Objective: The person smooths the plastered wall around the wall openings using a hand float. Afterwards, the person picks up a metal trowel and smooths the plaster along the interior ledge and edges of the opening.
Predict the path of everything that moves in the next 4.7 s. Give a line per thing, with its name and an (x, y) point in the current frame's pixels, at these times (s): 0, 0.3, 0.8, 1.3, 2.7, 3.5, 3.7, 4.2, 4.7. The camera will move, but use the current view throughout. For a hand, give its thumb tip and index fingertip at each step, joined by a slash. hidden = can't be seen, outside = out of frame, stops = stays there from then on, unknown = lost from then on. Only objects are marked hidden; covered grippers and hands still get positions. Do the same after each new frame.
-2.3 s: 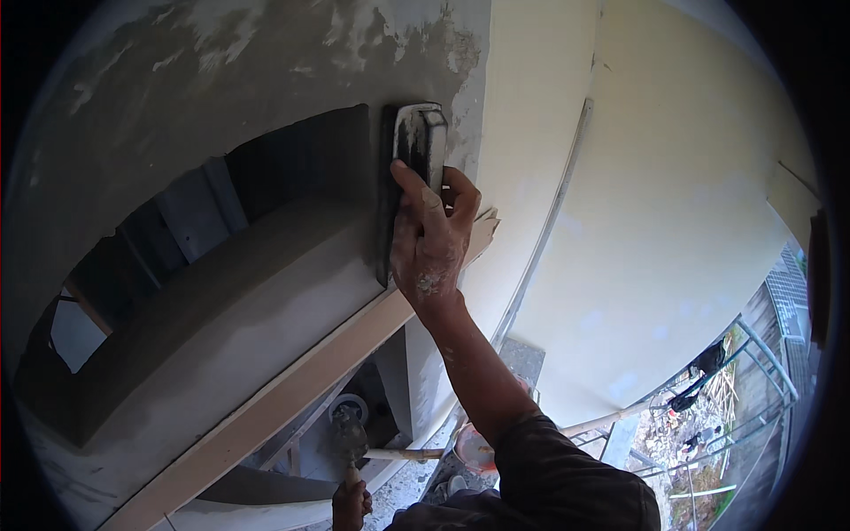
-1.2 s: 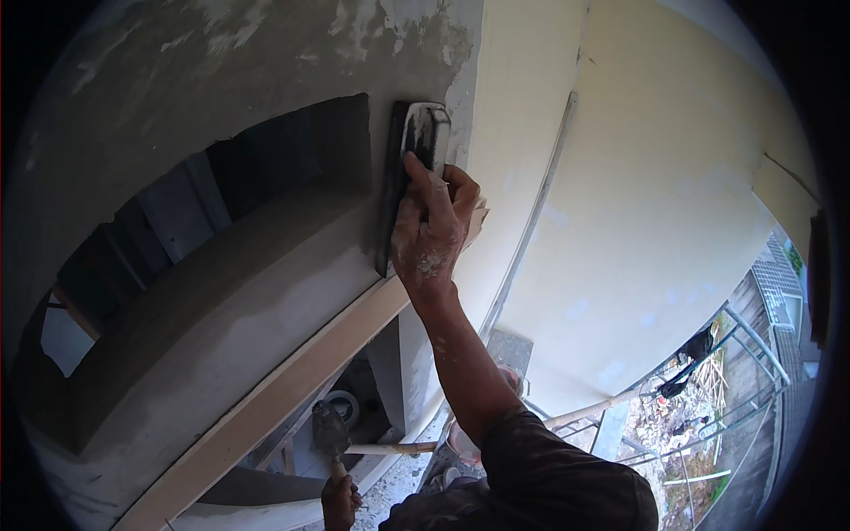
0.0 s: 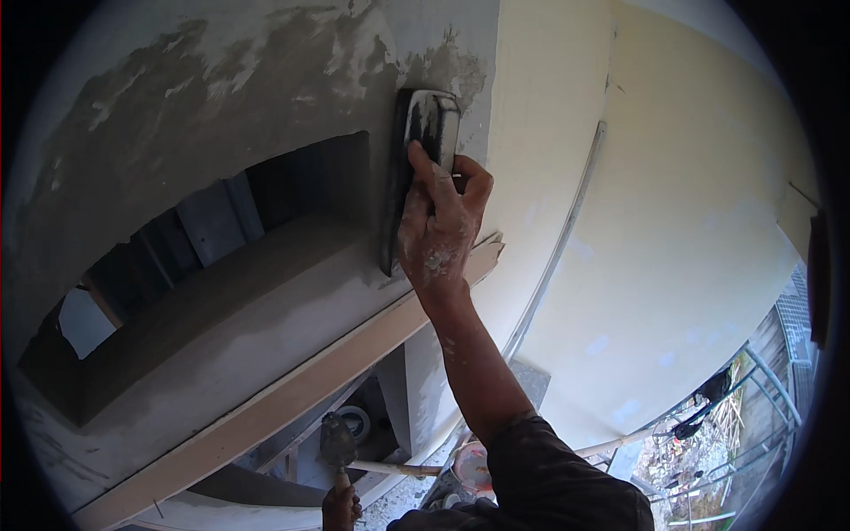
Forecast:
black and white hand float: (425, 167) (435, 39) (403, 98) (403, 136) (270, 139) (400, 46) (465, 49) (446, 65) (428, 87)
right hand: (429, 185)/(420, 148) (464, 27)/(466, 0) (411, 117)/(394, 76) (417, 164)/(397, 142) (305, 175)/(273, 192) (428, 84)/(390, 66) (476, 80)/(452, 45) (468, 94)/(426, 74) (450, 123)/(410, 109)

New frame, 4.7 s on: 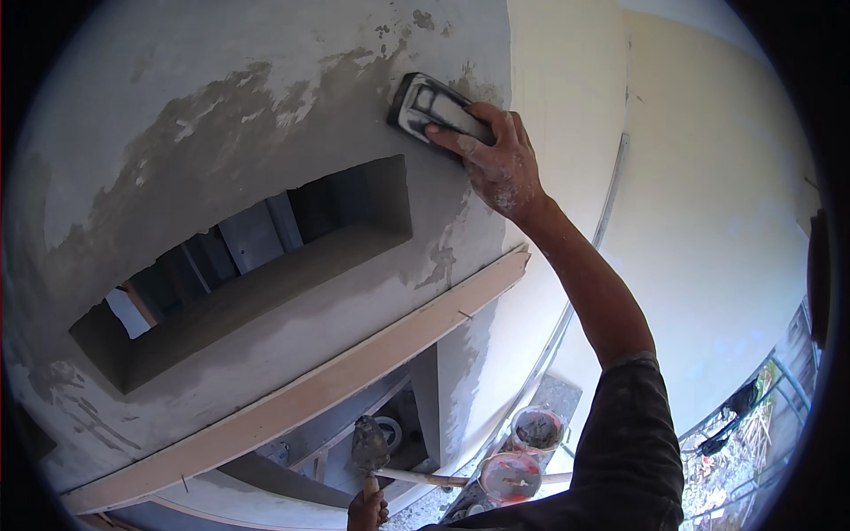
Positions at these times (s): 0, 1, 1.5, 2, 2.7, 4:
black and white hand float: (445, 117) (376, 81) (438, 116) (416, 99) (390, 98) (280, 47)
metal trowel with wooden handle: (369, 453) (381, 446) (386, 444) (402, 439) (412, 437) (361, 452)
left hand: (378, 491)/(378, 494) (391, 484)/(391, 484) (400, 484)/(397, 486) (414, 479)/(411, 479) (425, 477)/(421, 479) (379, 497)/(377, 495)
right hand: (466, 147)/(430, 137) (420, 118)/(388, 84) (429, 145)/(407, 121) (429, 126)/(412, 89) (413, 128)/(389, 101) (302, 96)/(258, 100)

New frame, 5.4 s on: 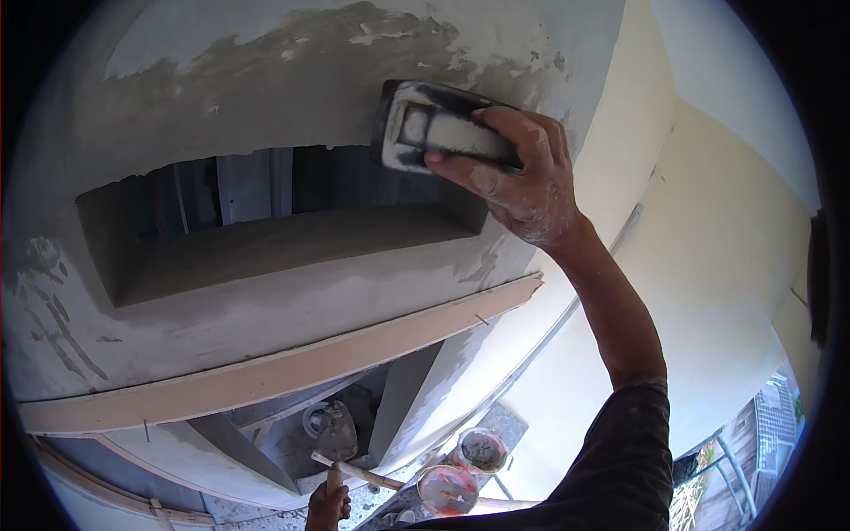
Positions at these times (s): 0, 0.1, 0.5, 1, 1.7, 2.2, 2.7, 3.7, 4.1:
black and white hand float: (460, 133) (418, 149) (481, 23) outside (238, 106) outside (249, 27) outside (400, 77)
metal trowel with wooden handle: (336, 441) (341, 438) (347, 436) (334, 438) (332, 444) (326, 446) (329, 445) (313, 442) (326, 440)
right hand: (467, 155)/(458, 147) (423, 186)/(417, 184) (495, 63)/(467, 32) (477, 36)/(445, 6) (273, 144)/(226, 148) outside (286, 70)/(236, 64) (463, 39)/(423, 3) (425, 119)/(384, 110)

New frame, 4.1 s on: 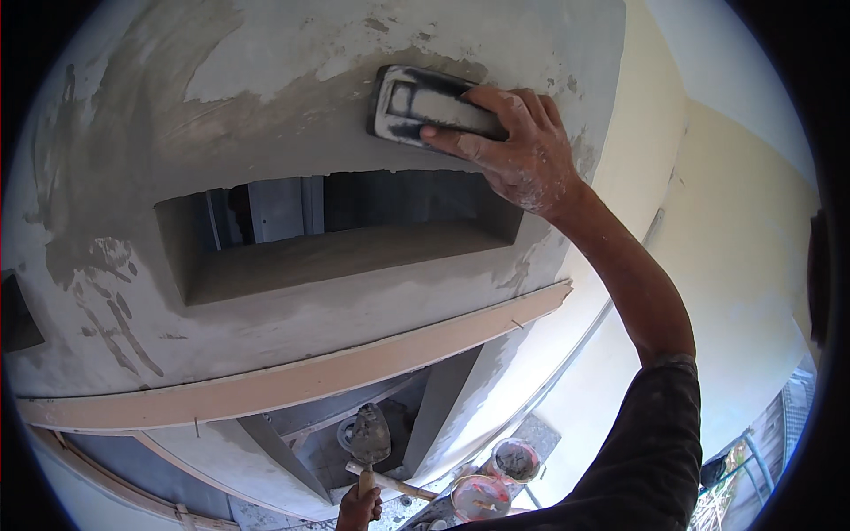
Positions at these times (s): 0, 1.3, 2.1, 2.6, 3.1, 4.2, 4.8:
black and white hand float: (449, 113) (534, 108) (552, 119) (609, 126) (606, 137) (612, 150) (529, 90)
metal trowel with wooden handle: (369, 443) (384, 436) (388, 438) (395, 433) (405, 429) (395, 438) (389, 438)
left hand: (377, 487)/(375, 487) (389, 484)/(385, 483) (395, 481)/(390, 482) (399, 480)/(393, 480) (407, 476)/(401, 478) (397, 485)/(392, 485) (394, 487)/(391, 486)
right hand: (470, 147)/(439, 141) (535, 139)/(518, 129) (554, 148)/(545, 135) (597, 142)/(593, 117) (600, 153)/(593, 132) (606, 171)/(603, 144) (528, 123)/(515, 114)

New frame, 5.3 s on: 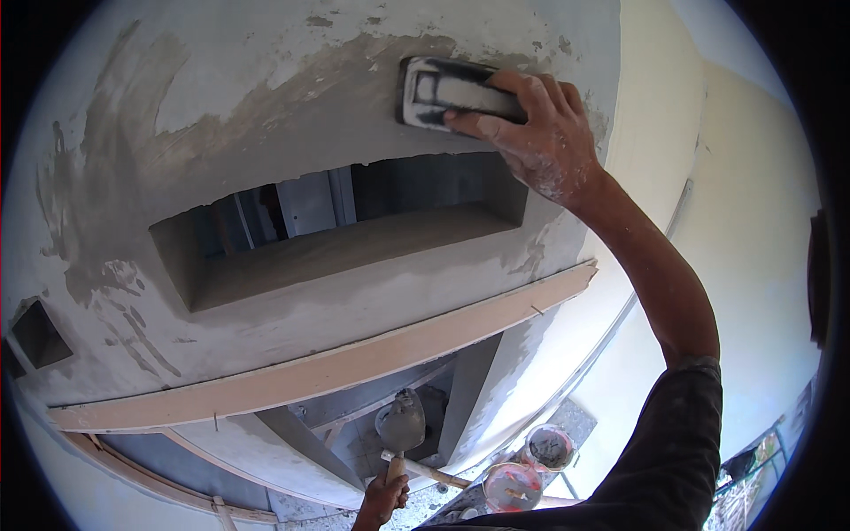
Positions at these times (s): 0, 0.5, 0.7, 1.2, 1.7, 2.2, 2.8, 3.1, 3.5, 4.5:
black and white hand float: (470, 98) (477, 97) (569, 65) (563, 74) (576, 49) (294, 131) (292, 95) (229, 165) outside (150, 194)
metal trowel with wooden handle: (402, 430) (402, 432) (395, 437) (392, 433) (395, 431) (391, 431) (378, 436) (370, 443) (383, 437) (362, 442)
left hand: (405, 478)/(403, 476) (402, 480)/(400, 479) (398, 483)/(396, 481) (395, 481)/(393, 478) (399, 477)/(398, 475) (397, 479)/(397, 478) (383, 484)/(384, 483) (375, 488)/(375, 489) (383, 487)/(384, 485) (363, 491)/(364, 489)
right hand: (490, 130)/(457, 127) (511, 126)/(469, 117) (579, 101)/(551, 72) (574, 112)/(540, 85) (583, 78)/(555, 43) (329, 147)/(291, 155) (336, 118)/(293, 118) (270, 177)/(223, 194) (371, 4)/outside (179, 198)/(153, 214)

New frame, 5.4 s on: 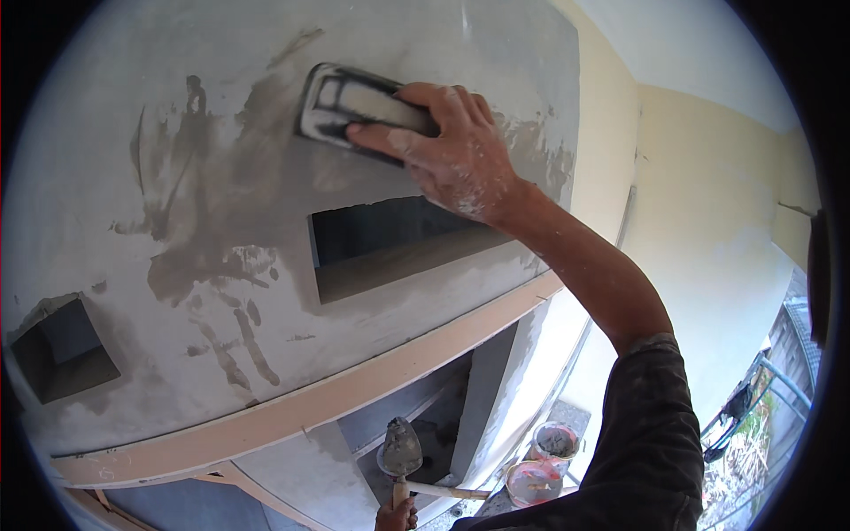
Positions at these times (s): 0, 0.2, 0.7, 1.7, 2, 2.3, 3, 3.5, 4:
black and white hand float: (375, 117) (357, 197) (497, 119) (574, 148) (541, 170) (570, 174) (549, 167) (540, 163) (578, 211)
metal trowel with wooden handle: (400, 458) (406, 452) (405, 449) (445, 428) (455, 428) (453, 436) (456, 435) (451, 436) (463, 438)
left hand: (411, 499)/(415, 504) (414, 494)/(415, 500) (413, 488)/(414, 493) (456, 465)/(453, 468) (461, 467)/(458, 471) (459, 476)/(453, 477) (454, 476)/(452, 479) (447, 477)/(444, 480) (456, 480)/(453, 484)
right hand: (412, 145)/(373, 134) (374, 223)/(349, 236) (516, 147)/(496, 127) (575, 164)/(570, 144) (549, 187)/(539, 181) (574, 188)/(574, 166) (556, 188)/(548, 162) (553, 186)/(542, 163) (585, 219)/(582, 197)

